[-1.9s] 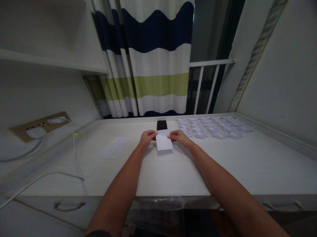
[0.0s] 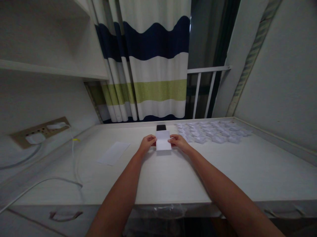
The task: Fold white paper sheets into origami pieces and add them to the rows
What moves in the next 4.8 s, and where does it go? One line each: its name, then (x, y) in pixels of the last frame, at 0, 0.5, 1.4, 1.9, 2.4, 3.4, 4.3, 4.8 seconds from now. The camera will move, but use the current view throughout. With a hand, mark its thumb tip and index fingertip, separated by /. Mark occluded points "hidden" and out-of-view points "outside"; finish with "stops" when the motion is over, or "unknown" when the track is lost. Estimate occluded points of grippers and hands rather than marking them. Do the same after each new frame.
right hand: (167, 141)/(169, 139) (169, 139)/(167, 138) (164, 138)/(164, 137) (165, 137)/(165, 137) (165, 137)/(165, 138) (164, 139)/(166, 140) (163, 142)/(163, 143) (162, 143)/(164, 143)

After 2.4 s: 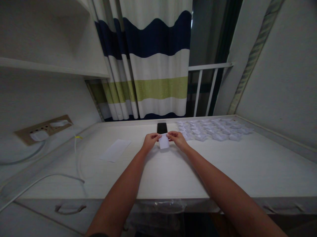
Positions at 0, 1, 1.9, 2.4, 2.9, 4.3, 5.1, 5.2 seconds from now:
white folded paper sheet: (164, 142) (164, 143) (161, 139) (160, 138) (159, 137) (162, 140) stops
right hand: (166, 135)/(166, 136) (165, 137)/(167, 138) (163, 140)/(164, 141) (163, 141)/(164, 141) (164, 141)/(164, 138) (160, 143)/(164, 138) (165, 138)/(165, 135) (166, 137)/(165, 135)

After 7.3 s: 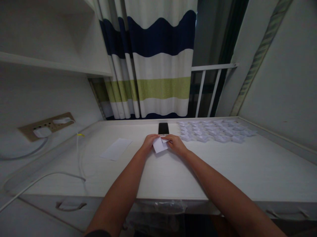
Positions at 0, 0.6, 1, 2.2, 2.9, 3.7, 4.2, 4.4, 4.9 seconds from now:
white folded paper sheet: (160, 145) (161, 144) (161, 145) (161, 139) (163, 140) (164, 141) (163, 139) stops
left hand: (160, 137)/(160, 137) (161, 137)/(161, 137) (162, 137)/(162, 137) (165, 139)/(163, 136) (167, 141)/(164, 138) (167, 143)/(166, 139) (165, 141)/(164, 137) stops
right hand: (168, 143)/(160, 139) (164, 141)/(163, 136) (164, 141)/(164, 138) (166, 138)/(167, 135) (166, 136)/(167, 136) stops

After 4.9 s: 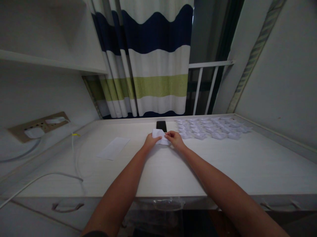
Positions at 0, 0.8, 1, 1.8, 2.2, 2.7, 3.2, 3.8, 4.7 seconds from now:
white folded paper sheet: (160, 136) (158, 135) (158, 135) (158, 135) (161, 138) (163, 139) (164, 140) stops
left hand: (162, 137)/(160, 134) (160, 135)/(158, 133) (160, 135)/(157, 133) (160, 134)/(158, 132) (164, 140)/(163, 135) (165, 139)/(164, 135) (161, 134)/(163, 132) (161, 132)/(164, 134) (165, 140)/(162, 143)

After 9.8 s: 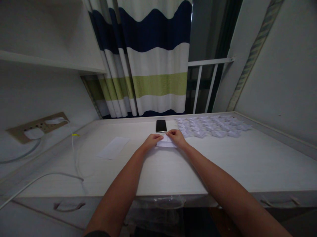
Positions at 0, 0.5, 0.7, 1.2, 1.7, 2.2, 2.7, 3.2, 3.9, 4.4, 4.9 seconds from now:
white folded paper sheet: (165, 140) (166, 140) (166, 140) (166, 142) (161, 136) (161, 137) (160, 138) (163, 138) (162, 136) stops
left hand: (165, 138)/(163, 142) (165, 138)/(163, 141) (164, 138)/(162, 142) (166, 140)/(167, 138) (162, 136)/(162, 134) (161, 135)/(161, 133) (162, 136)/(161, 135) (163, 136)/(164, 135) (163, 136)/(163, 134) (161, 134)/(161, 135) (161, 134)/(161, 129)
right hand: (165, 133)/(166, 136) (166, 133)/(167, 136) (167, 132)/(168, 135) (166, 134)/(167, 137) (163, 136)/(162, 131) (162, 139)/(161, 134) (163, 136)/(162, 136) (165, 133)/(167, 136) stops

